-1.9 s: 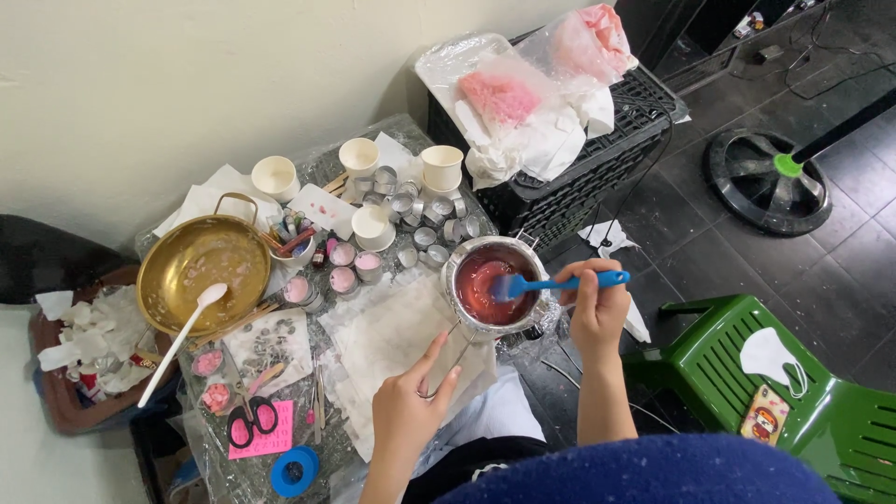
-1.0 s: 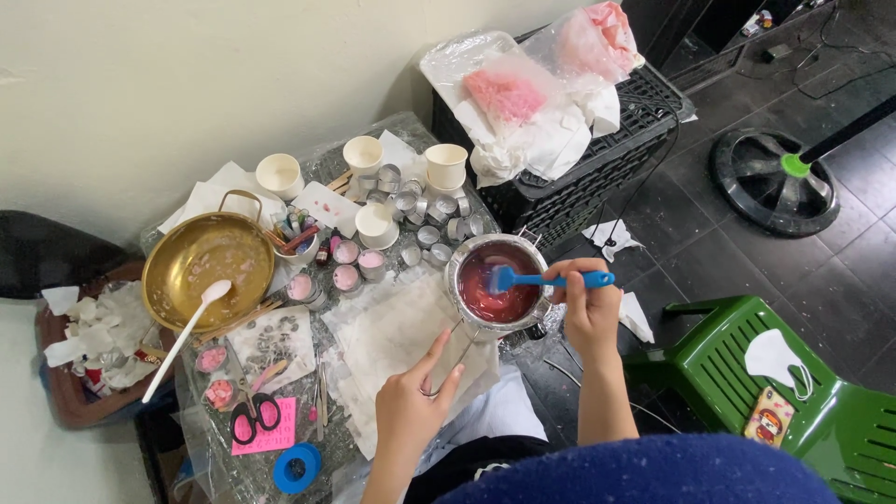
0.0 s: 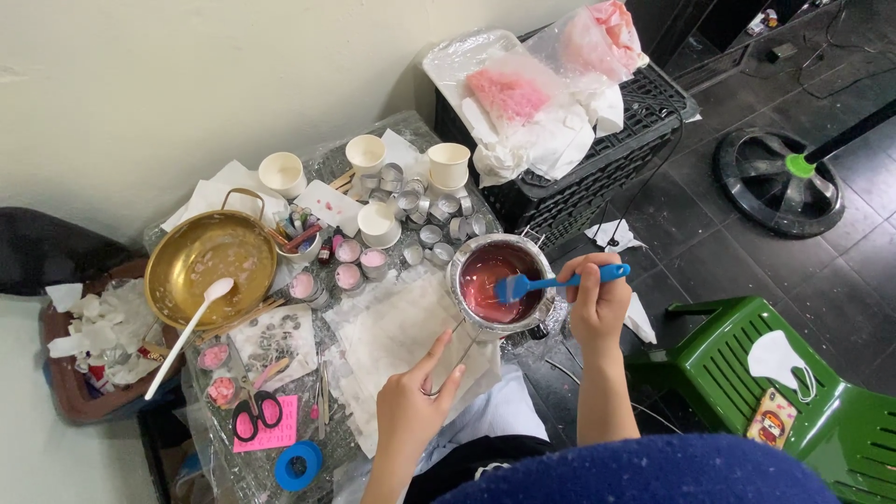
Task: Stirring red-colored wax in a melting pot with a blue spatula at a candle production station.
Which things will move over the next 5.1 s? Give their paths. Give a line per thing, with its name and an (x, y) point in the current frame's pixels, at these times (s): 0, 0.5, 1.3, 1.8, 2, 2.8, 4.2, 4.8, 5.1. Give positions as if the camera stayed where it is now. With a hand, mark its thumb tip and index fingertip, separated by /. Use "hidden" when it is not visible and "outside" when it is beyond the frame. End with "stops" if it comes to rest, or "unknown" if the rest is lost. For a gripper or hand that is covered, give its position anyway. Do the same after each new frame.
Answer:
blue silicone spatula: (560, 281) (562, 285) (549, 279) (548, 281) (558, 273) (568, 283) (560, 303) (566, 279) (542, 256)
right hand: (592, 264)/(581, 269) (595, 263)/(582, 268) (586, 262)/(576, 264) (579, 264)/(570, 267) (589, 262)/(579, 262) (607, 283)/(604, 269) (597, 298)/(581, 295) (607, 273)/(599, 265) (557, 230)/(553, 236)

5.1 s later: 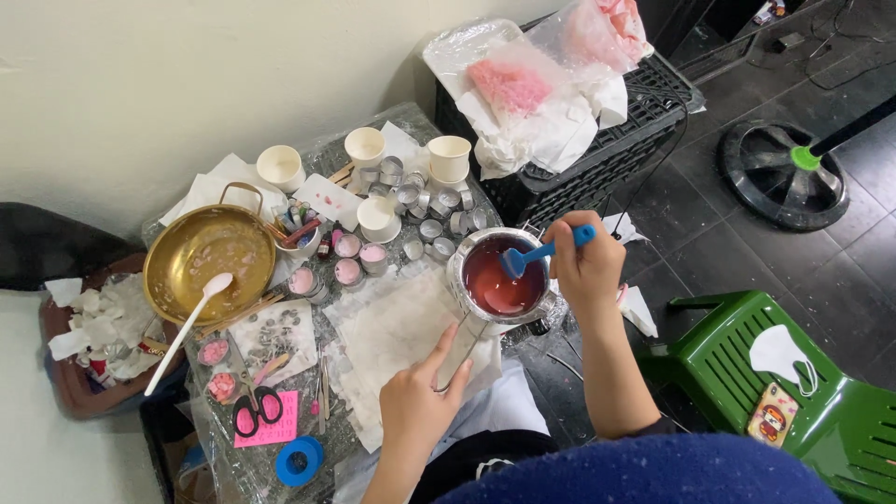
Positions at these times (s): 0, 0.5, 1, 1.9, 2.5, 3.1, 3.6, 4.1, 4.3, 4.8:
blue silicone spatula: (546, 249) (516, 251) (552, 231) (533, 238) (513, 267) (526, 266) (544, 237) (529, 258) (517, 259) (524, 245)
right hand: (562, 223)/(558, 229) (517, 225)/(522, 227) (564, 202)/(570, 204) (544, 192)/(560, 204) (504, 253)/(518, 254) (517, 247)/(531, 252) (548, 188)/(566, 204) (530, 229)/(538, 233) (505, 233)/(520, 236) (522, 216)/(534, 217)

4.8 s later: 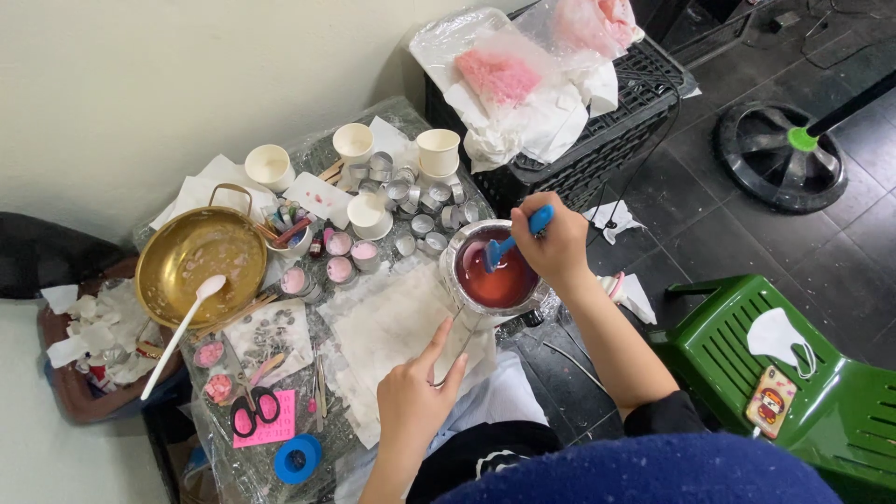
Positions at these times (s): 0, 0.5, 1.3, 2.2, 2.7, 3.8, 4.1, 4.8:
blue silicone spatula: (517, 238) (509, 247) (509, 239) (558, 280) (546, 264) (567, 269) (528, 276) (538, 270)
right hand: (514, 210)/(527, 210) (504, 222)/(515, 226) (502, 204)/(517, 207) (569, 265)/(561, 273) (574, 255)/(571, 254) (586, 245)/(593, 238) (535, 281)/(536, 275) (539, 267)/(550, 260)

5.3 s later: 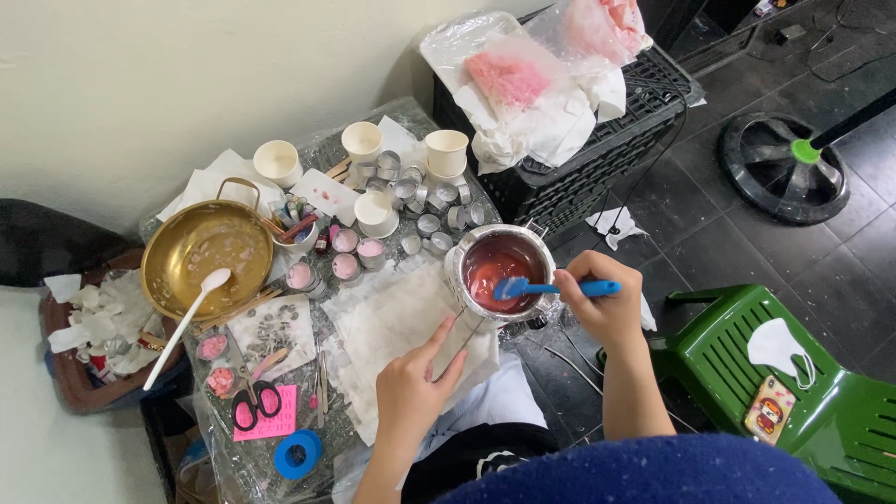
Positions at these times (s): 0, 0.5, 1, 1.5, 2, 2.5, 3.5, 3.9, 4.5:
right hand: (558, 272)/(568, 282) (548, 276)/(558, 279) (546, 282)/(554, 284) (567, 273)/(567, 285) (566, 260)/(568, 274) (558, 263)/(561, 273) (562, 276)/(560, 292) (544, 272)/(551, 277) (557, 268)/(557, 277)

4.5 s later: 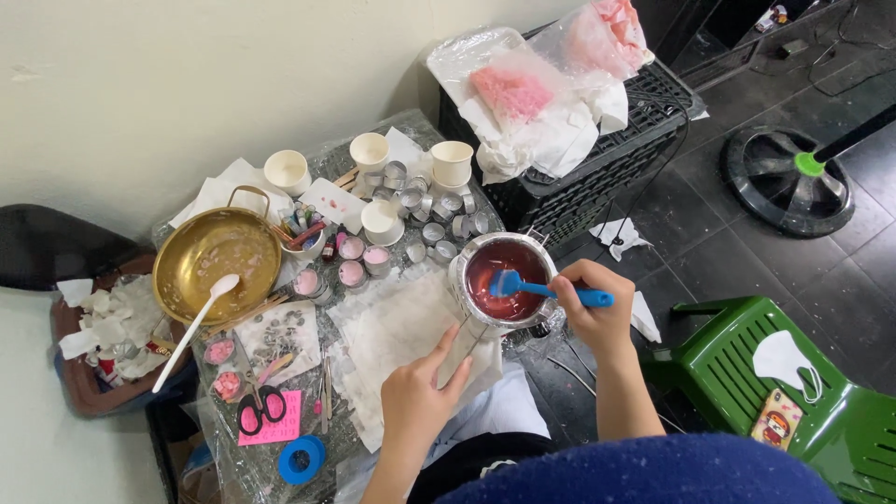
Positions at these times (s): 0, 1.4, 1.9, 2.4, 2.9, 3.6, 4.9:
blue silicone spatula: (547, 290) (546, 288) (550, 295) (557, 296) (573, 282) (604, 287) (599, 289)
left hand: (468, 361)/(456, 323) (469, 362)/(456, 323) (468, 362)/(456, 324) (467, 361)/(456, 324) (463, 352)/(447, 306) (553, 356)/(566, 332) (548, 382)/(553, 336)
right hand: (558, 275)/(558, 284) (557, 269)/(557, 281) (563, 270)/(558, 285) (576, 267)/(568, 287) (592, 259)/(585, 273) (640, 262)/(627, 279) (627, 263)/(616, 278)

